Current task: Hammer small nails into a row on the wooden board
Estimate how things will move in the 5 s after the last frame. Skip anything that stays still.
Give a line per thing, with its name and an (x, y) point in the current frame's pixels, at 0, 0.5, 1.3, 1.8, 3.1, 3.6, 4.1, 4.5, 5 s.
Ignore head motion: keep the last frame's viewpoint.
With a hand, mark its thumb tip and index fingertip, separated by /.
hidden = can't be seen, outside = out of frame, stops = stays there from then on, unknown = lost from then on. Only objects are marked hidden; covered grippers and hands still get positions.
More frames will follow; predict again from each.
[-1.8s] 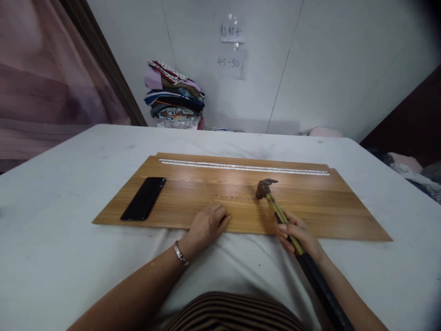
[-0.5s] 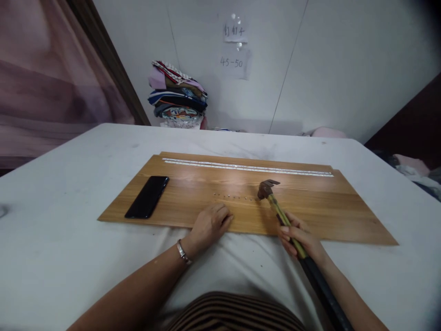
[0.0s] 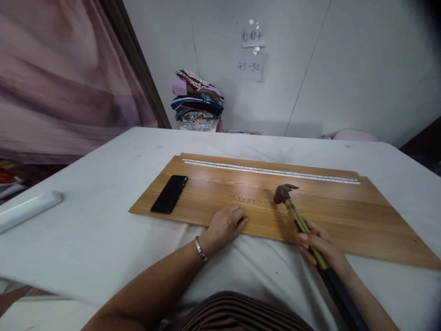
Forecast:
right hand: (299, 232)/(297, 230) (299, 232)/(296, 228) (299, 232)/(295, 225) (299, 232)/(296, 226) (300, 232)/(297, 227) (299, 233)/(295, 225) (297, 231)/(291, 223) (295, 232)/(292, 232) (297, 233)/(292, 227)

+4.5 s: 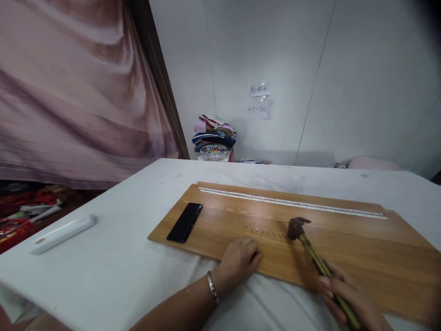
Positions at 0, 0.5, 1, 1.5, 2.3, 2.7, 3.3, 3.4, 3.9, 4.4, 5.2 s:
claw hammer with yellow and black handle: (342, 304) (349, 312) (351, 313) (350, 310) (350, 314) (349, 311) (351, 312) (351, 310) (350, 312) stops
right hand: (317, 273)/(315, 274) (319, 274)/(314, 267) (319, 274)/(314, 264) (319, 273)/(315, 264) (320, 275)/(315, 266) (320, 274)/(318, 268) (321, 273)/(316, 262) (321, 273)/(316, 262) (320, 275)/(310, 258) (321, 273)/(317, 263) (320, 273)/(313, 258)

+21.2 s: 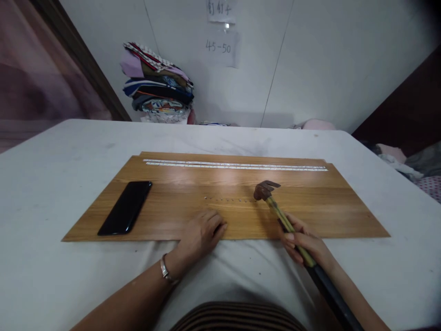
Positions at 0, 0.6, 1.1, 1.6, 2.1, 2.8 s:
right hand: (285, 234)/(272, 216) (281, 235)/(274, 224) (281, 234)/(273, 223) (282, 234)/(276, 224) (280, 234)/(274, 223) (279, 234)/(269, 221)

